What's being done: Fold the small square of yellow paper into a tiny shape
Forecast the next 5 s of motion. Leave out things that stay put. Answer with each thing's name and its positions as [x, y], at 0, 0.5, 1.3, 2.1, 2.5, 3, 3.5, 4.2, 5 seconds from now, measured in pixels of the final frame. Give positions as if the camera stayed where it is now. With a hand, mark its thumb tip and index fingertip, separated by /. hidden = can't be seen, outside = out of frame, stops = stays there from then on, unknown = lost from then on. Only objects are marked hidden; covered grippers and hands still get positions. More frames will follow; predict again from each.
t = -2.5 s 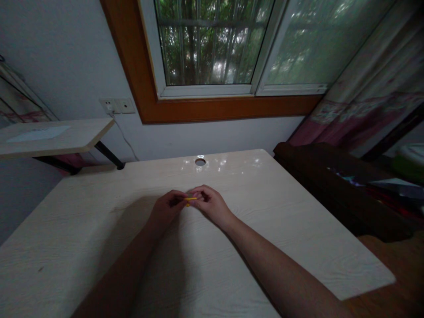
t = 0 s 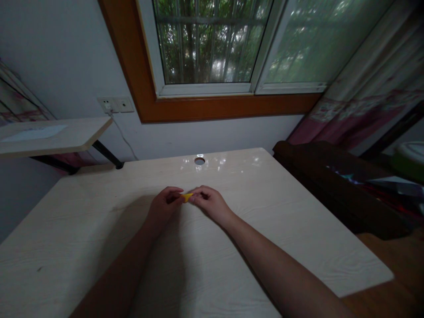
left hand: [185, 198]/[182, 192] [186, 199]/[183, 194] [187, 199]/[184, 194] [187, 199]/[185, 194] [185, 197]/[186, 201] [188, 201]/[187, 204] stops
right hand: [190, 198]/[189, 196] [190, 198]/[191, 198] [192, 198]/[191, 199] [192, 197]/[191, 198] [192, 196]/[193, 198] [191, 197]/[192, 199] [190, 200]/[191, 201] [189, 202]/[190, 202] [196, 191]/[193, 198]

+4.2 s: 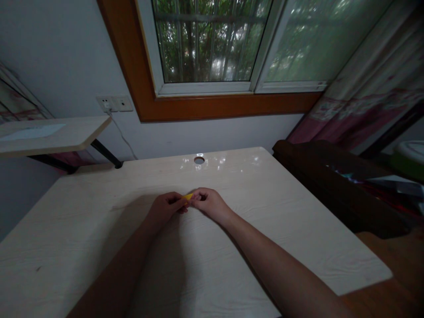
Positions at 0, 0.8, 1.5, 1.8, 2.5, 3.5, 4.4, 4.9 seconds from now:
left hand: [187, 200]/[186, 204] [187, 200]/[186, 205] [187, 200]/[184, 193] [187, 200]/[184, 193] [181, 194]/[178, 184] [187, 199]/[186, 200] stops
right hand: [189, 202]/[190, 201] [195, 190]/[192, 198] [192, 199]/[190, 203] [191, 201]/[190, 203] [194, 194]/[192, 197] [192, 196]/[191, 201] [192, 201]/[191, 206] [191, 207]/[190, 208]

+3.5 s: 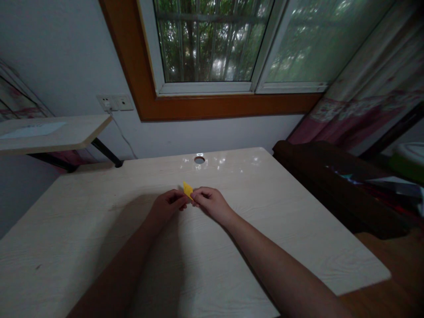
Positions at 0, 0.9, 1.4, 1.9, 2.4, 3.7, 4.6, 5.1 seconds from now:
small folded yellow paper: [188, 192] [187, 196] [184, 200] [185, 201] [189, 203] [188, 200] stops
left hand: [187, 198]/[187, 199] [185, 199]/[186, 203] [187, 200]/[186, 201] [188, 200]/[186, 201] [189, 200]/[188, 204] [186, 198]/[185, 202] [181, 197]/[185, 189] [188, 202]/[192, 198]
right hand: [193, 195]/[191, 200] [192, 200]/[191, 205] [191, 206]/[190, 207] [192, 203]/[191, 205] [193, 200]/[191, 201] [193, 200]/[190, 201] [198, 195]/[196, 196] [197, 195]/[196, 198]

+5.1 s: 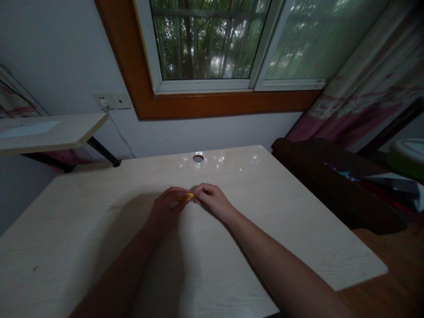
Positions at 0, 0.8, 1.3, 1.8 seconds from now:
left hand: [187, 200]/[191, 196] [186, 198]/[185, 201] stops

